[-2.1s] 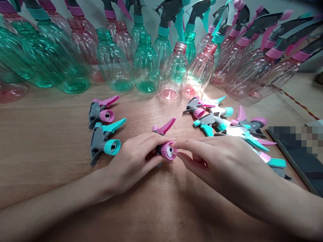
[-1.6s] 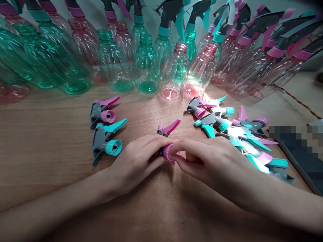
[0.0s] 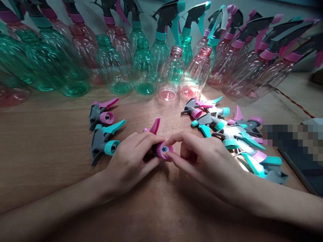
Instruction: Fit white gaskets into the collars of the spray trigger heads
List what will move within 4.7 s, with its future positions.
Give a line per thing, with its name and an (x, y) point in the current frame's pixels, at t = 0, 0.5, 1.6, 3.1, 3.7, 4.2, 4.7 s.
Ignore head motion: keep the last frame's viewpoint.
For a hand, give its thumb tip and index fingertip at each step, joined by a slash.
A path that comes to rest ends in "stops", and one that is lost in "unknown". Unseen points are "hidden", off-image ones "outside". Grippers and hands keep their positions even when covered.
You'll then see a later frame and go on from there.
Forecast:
pink and grey spray trigger head: (158, 144) (156, 141) (128, 110) stops
pink and grey spray trigger head: (193, 109) (193, 109) (200, 109) (182, 132) (180, 130) stops
left hand: (164, 153)/(164, 145) (161, 150)/(165, 135) (188, 118)/(196, 116) (183, 142)/(189, 138) (179, 138)/(188, 132) (180, 140)/(186, 134) (184, 139)/(187, 129)
right hand: (171, 154)/(168, 147) (176, 153)/(168, 142) (247, 145)/(240, 131) (196, 144)/(198, 138) (195, 144)/(196, 135) (190, 143)/(193, 136) (196, 137)/(189, 134)

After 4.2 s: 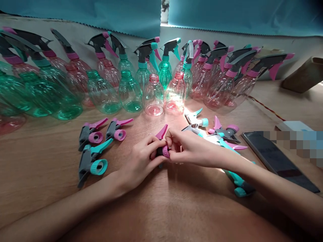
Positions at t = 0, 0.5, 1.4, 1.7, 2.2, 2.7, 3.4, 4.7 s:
right hand: (170, 158)/(172, 151) (175, 152)/(170, 149) (174, 144)/(172, 148) (175, 149)/(169, 149) (175, 150)/(167, 148) (172, 152)/(168, 150) (175, 159)/(172, 155) (174, 149)/(170, 151)

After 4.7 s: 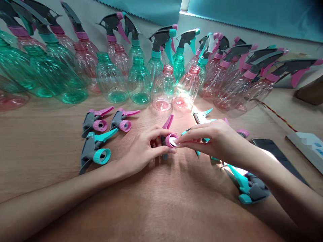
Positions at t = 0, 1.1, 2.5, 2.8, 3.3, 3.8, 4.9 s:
white ring gasket: (174, 142) (176, 143) (176, 149) (175, 144) (174, 145) (174, 143) (172, 142)
right hand: (182, 146)/(178, 147) (179, 148)/(183, 147) (183, 150)/(178, 148) (180, 144)/(179, 145) (184, 149)/(176, 147) (181, 146)/(178, 142) (177, 147)/(172, 142)

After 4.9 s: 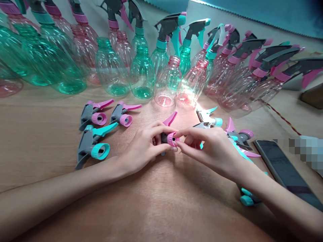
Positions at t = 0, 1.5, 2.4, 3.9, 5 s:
pink and grey spray trigger head: (169, 136) (167, 138) (145, 155) (124, 136) (124, 136)
teal and grey spray trigger head: hidden hidden hidden (203, 135) (183, 153)
white ring gasket: (175, 140) (172, 142) (151, 158) hidden hidden
left hand: (173, 147)/(178, 138) (171, 145)/(174, 139) (145, 165)/(154, 152) (203, 133)/(210, 131) (186, 152)/(193, 142)
right hand: (180, 145)/(175, 140) (180, 146)/(173, 141) (168, 165)/(161, 154) (250, 141)/(242, 134) (201, 151)/(204, 149)

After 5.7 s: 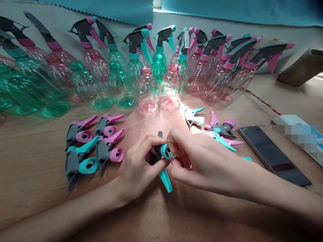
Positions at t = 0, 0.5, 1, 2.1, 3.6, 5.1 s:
left hand: (163, 155)/(166, 153) (163, 155)/(170, 144) (165, 154)/(171, 144) (171, 156)/(170, 142) (168, 154)/(170, 143) (166, 153)/(166, 143)
right hand: (180, 161)/(179, 158) (174, 154)/(179, 153) (181, 156)/(180, 161) (182, 150)/(182, 162) (182, 149)/(175, 145) (174, 151)/(169, 147)

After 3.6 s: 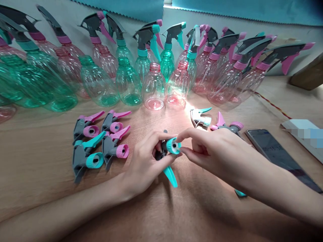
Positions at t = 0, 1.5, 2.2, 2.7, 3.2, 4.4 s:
teal and grey spray trigger head: (168, 153) (167, 152) (168, 154) (168, 154) (167, 154) (132, 151)
teal and grey spray trigger head: (86, 156) (86, 156) (86, 156) (86, 156) (86, 156) (72, 151)
left hand: (174, 153)/(177, 141) (172, 151)/(173, 141) (178, 154)/(177, 142) (179, 153)/(177, 142) (177, 152)/(175, 142) (153, 141)/(151, 124)
right hand: (189, 148)/(181, 144) (181, 150)/(175, 146) (184, 147)/(177, 147) (186, 147)/(178, 146) (183, 147)/(182, 152) (202, 128)/(201, 121)

